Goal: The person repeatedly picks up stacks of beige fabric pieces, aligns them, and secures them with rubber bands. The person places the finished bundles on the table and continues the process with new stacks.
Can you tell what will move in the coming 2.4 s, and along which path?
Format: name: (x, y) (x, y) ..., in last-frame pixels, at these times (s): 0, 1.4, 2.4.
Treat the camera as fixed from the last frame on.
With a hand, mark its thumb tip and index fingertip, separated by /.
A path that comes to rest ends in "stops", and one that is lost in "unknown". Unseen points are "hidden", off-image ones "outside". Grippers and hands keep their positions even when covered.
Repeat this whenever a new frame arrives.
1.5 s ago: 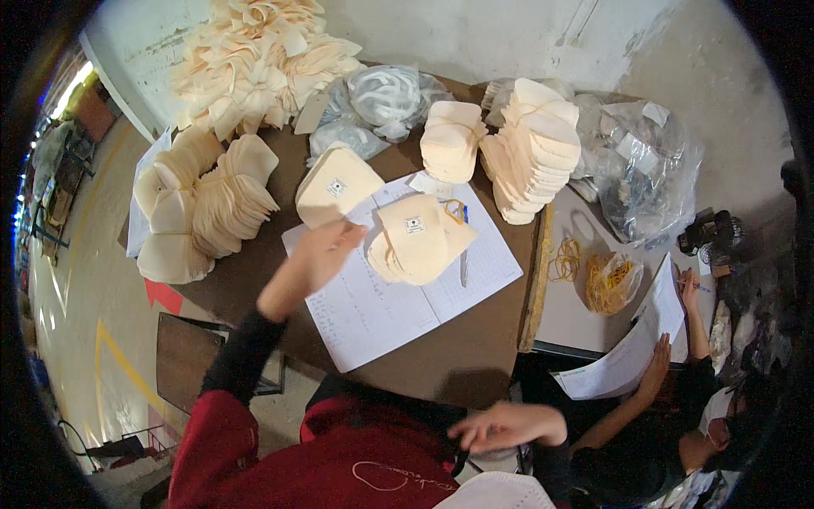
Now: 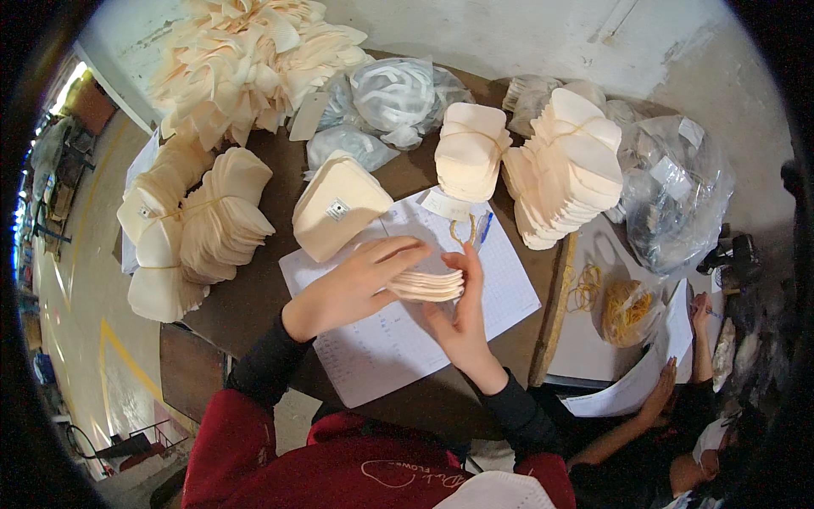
stack of beige fabric pieces: (424, 284) (430, 289) (415, 249)
stack of beige fabric pieces: (340, 207) (426, 274) hidden
left hand: (398, 290)/(432, 249) (393, 320)/(424, 245) (392, 275)/(402, 201)
right hand: (423, 308)/(461, 244) (412, 311)/(461, 240) (383, 287)/(425, 233)

